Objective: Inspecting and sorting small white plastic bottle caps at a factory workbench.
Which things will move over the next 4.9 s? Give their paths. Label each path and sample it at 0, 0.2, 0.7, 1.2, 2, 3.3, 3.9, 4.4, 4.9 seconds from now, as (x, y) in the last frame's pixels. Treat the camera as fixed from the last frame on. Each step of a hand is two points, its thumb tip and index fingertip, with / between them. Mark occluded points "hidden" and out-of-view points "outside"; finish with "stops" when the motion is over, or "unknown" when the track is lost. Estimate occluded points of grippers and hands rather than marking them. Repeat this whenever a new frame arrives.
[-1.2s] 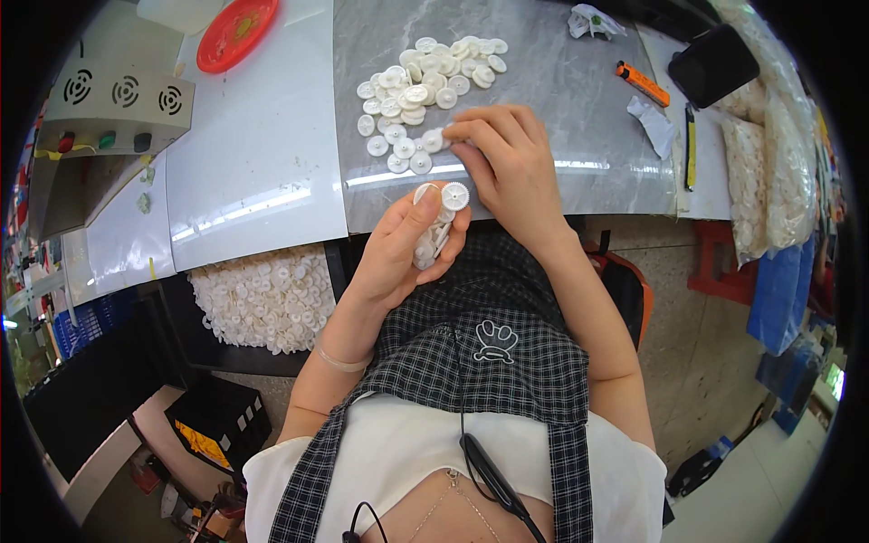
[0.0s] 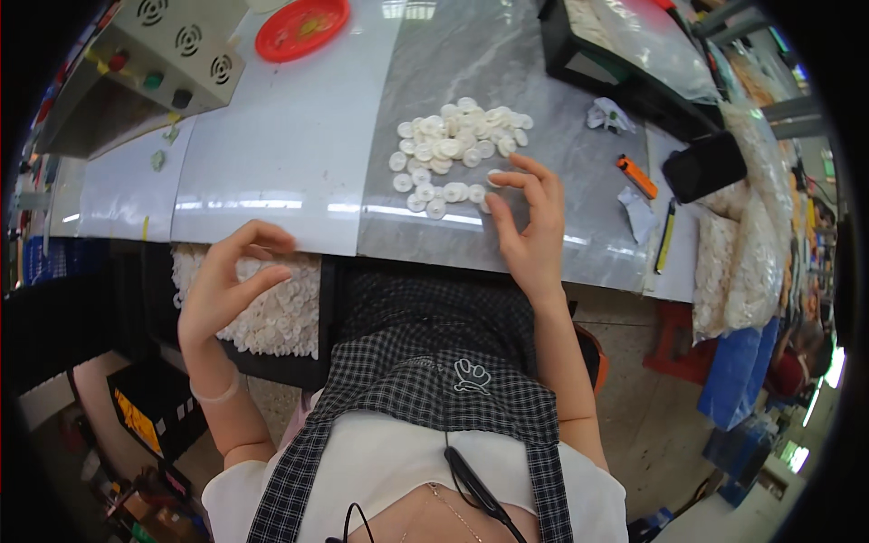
pile of white plastic caps: (455, 144) (455, 144) (479, 170) (474, 174) (483, 167) stops
single white plastic cap: hidden hidden hidden hidden (455, 102) (394, 181) (425, 191) (432, 196) (432, 195)
left hand: (288, 283)/(288, 241) (406, 216)/(398, 151) (474, 210)/(488, 166) (423, 188)/(425, 174) (469, 114)/(466, 99) (398, 190)/(387, 175) (433, 199)/(415, 176) (443, 213)/(422, 179) (445, 211)/(418, 168)
right hand: (494, 199)/(498, 183) (504, 162)/(512, 128) (503, 204)/(515, 163) (503, 204)/(523, 170) (514, 203)/(537, 170) (505, 208)/(523, 179) (538, 200)/(547, 182) (529, 226)/(536, 219) (518, 227)/(525, 219)

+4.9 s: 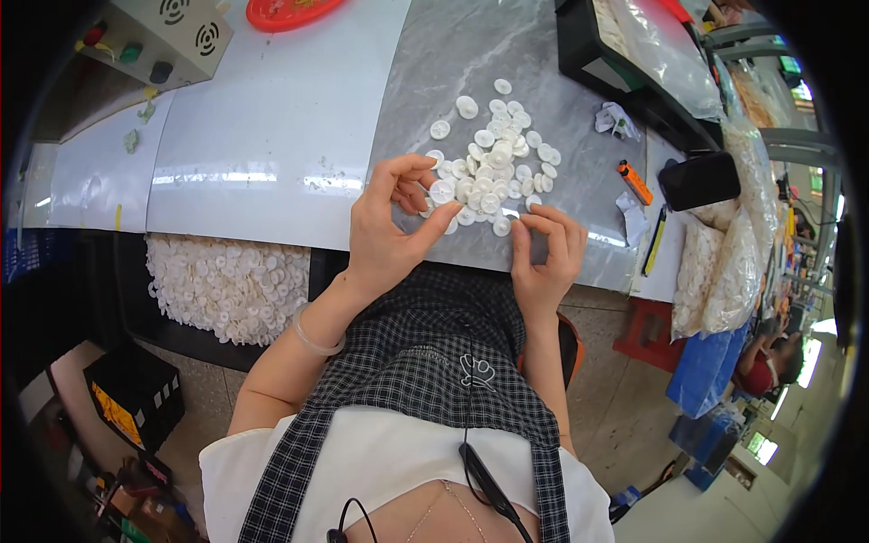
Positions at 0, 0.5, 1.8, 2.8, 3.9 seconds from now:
single white plastic cap: (441, 191) (441, 189) (435, 203) (433, 202) (404, 163)
left hand: (452, 209)/(430, 163) (453, 207)/(429, 162) (465, 211)/(441, 172) (463, 211)/(447, 176) (407, 176)/(408, 147)

